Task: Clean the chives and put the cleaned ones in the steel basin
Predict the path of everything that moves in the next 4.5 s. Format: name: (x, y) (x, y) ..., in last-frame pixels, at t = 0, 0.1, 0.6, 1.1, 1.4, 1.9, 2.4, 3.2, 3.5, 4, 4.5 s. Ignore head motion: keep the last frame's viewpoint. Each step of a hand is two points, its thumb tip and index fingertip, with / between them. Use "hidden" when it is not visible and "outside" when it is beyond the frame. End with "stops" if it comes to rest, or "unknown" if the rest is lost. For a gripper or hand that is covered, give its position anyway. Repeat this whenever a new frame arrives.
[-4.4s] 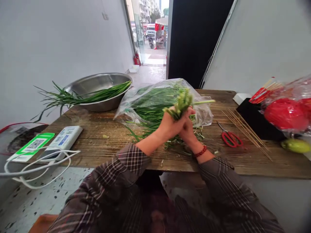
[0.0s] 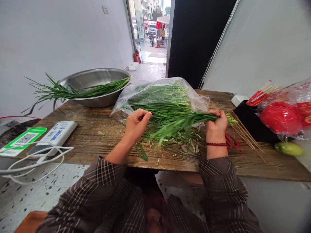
bunch of green chives: hidden (191, 121) (191, 122) (192, 122) (192, 122) (193, 123) (192, 123) (192, 120) (190, 115) stops
left hand: (151, 115)/(151, 117) (153, 116)/(152, 120) (178, 129)/(176, 126) (175, 126)/(176, 129) (178, 131)/(179, 128) (167, 121)/(168, 127) (179, 129)/(177, 130) (159, 118)/(160, 126) (155, 124)/(154, 124) (150, 123)/(151, 123) (163, 125)/(163, 122)

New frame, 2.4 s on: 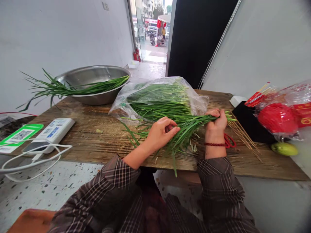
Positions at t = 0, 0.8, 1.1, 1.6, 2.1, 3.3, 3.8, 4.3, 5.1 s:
bunch of green chives: (191, 122) (190, 119) (189, 115) (188, 114) (189, 114) stops
left hand: (178, 128)/(176, 129) (158, 116)/(159, 125) (154, 122)/(153, 123) (149, 121)/(150, 121) (162, 123)/(162, 120) (158, 124)/(157, 128) (144, 122)/(147, 130) (153, 124)/(150, 134) (150, 124)/(147, 133)
right hand: (222, 108)/(220, 112) (224, 112)/(222, 114) (225, 114)/(223, 115) (225, 114)/(223, 116) (224, 110)/(221, 115) (224, 112)/(221, 113) (226, 113)/(224, 115) unknown

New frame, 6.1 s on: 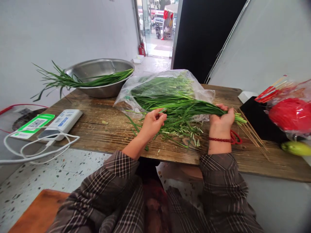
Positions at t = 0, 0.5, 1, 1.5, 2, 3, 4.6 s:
bunch of green chives: (194, 107) (195, 107) (198, 113) (197, 116) (196, 119) (188, 101) (87, 77)
left hand: (167, 115)/(167, 114) (173, 118)/(170, 121) (160, 111)/(158, 115) (160, 113)/(160, 111) (164, 107)/(163, 101) (186, 108)/(186, 109) (136, 81)/(138, 69)
right hand: (232, 106)/(228, 109) (232, 107)/(229, 109) (233, 105)/(229, 107) (233, 104)/(233, 106) (226, 99)/(222, 102) (204, 106)/(196, 99) (203, 98)/(197, 101)

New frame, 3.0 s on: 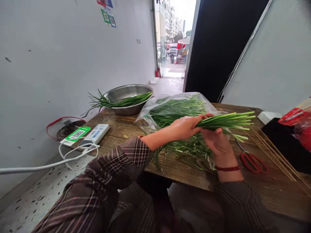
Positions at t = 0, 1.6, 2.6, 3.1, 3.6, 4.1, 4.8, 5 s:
bunch of green chives: (203, 123) (122, 100) (124, 98) (125, 97) (127, 100) stops
left hand: (201, 128)/(201, 129) (157, 102)/(159, 93) unknown
right hand: (218, 129)/(211, 121) (218, 119)/(212, 122) (217, 118)/(212, 122) (217, 118)/(212, 123) (218, 118)/(212, 122) (218, 118)/(213, 122) (218, 118)/(214, 120) (211, 122)/(207, 122)

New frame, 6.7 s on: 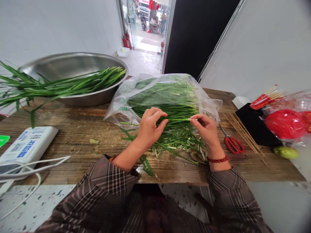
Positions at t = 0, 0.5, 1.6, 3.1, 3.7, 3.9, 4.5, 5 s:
single chive stalk: (168, 120) (168, 122) (170, 127) (164, 130) (163, 130) (163, 130) (164, 132) (161, 131)
left hand: (166, 119)/(167, 117) (165, 118)/(167, 120) (173, 123)/(173, 118) (176, 130)/(175, 137) (176, 130)/(174, 137) (179, 129)/(176, 138) (178, 128)/(177, 136) (172, 129)/(170, 130)
right hand: (191, 120)/(190, 120) (190, 121)/(189, 121) (187, 123)/(187, 120) (182, 123)/(180, 125) (178, 128)/(176, 129) (179, 127)/(178, 128) (188, 120)/(186, 125) (177, 126)/(177, 126)

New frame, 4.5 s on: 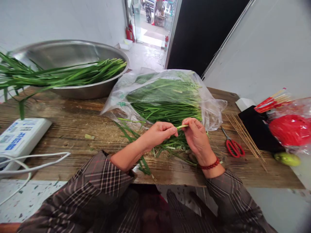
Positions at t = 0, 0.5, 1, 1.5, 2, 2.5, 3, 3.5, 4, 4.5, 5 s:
single chive stalk: (163, 131) (160, 131) (160, 131) (161, 132) (160, 132) (160, 132) (159, 131) (159, 131) (156, 126) (159, 127) (157, 125)
left hand: (179, 128)/(177, 137) (172, 129)/(169, 130) (171, 131)/(168, 132) (172, 131)/(168, 132) (173, 130)/(172, 133) (177, 130)/(173, 135) (174, 126)/(172, 134) (172, 127)/(173, 130) (169, 122)/(168, 128) stops
right hand: (190, 120)/(186, 125) (178, 126)/(177, 126) (177, 129)/(179, 122) (187, 125)/(185, 123) (179, 128)/(177, 129) (179, 128)/(178, 130) (181, 126)/(180, 127) (178, 128)/(174, 127) (201, 116)/(197, 120) (181, 126)/(182, 117) (205, 115)/(201, 119)

